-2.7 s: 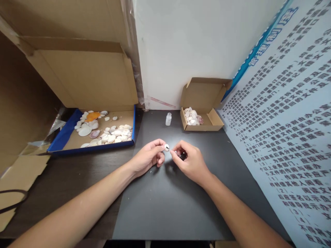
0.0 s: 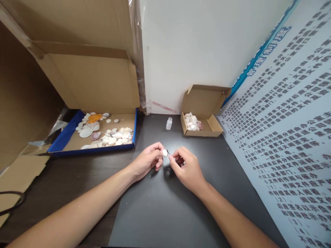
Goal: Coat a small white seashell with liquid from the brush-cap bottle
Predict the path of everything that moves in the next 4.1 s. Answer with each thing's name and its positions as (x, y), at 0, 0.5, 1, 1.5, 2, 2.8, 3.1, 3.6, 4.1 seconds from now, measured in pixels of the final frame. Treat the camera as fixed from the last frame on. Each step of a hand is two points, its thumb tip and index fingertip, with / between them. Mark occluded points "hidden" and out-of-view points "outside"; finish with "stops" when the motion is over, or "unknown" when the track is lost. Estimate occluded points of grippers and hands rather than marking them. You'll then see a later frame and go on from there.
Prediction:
black bottle cap with brush: (178, 160) (182, 154) (184, 155) (183, 156) (179, 158) (178, 158) (179, 158) (183, 156) (183, 152)
right hand: (172, 157)/(174, 164) (175, 154)/(178, 158) (178, 155)/(181, 159) (176, 153)/(177, 159) (172, 156)/(172, 160) (172, 156)/(171, 161) (172, 155)/(172, 159) (175, 153)/(178, 161) (176, 151)/(178, 156)

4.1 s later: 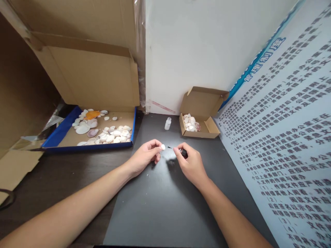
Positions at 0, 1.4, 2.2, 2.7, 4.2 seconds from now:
black bottle cap with brush: (182, 152) (180, 158) stops
right hand: (175, 150)/(176, 156) (173, 154)/(175, 160) (173, 155)/(174, 159) (172, 155)/(174, 162) (173, 153)/(176, 160)

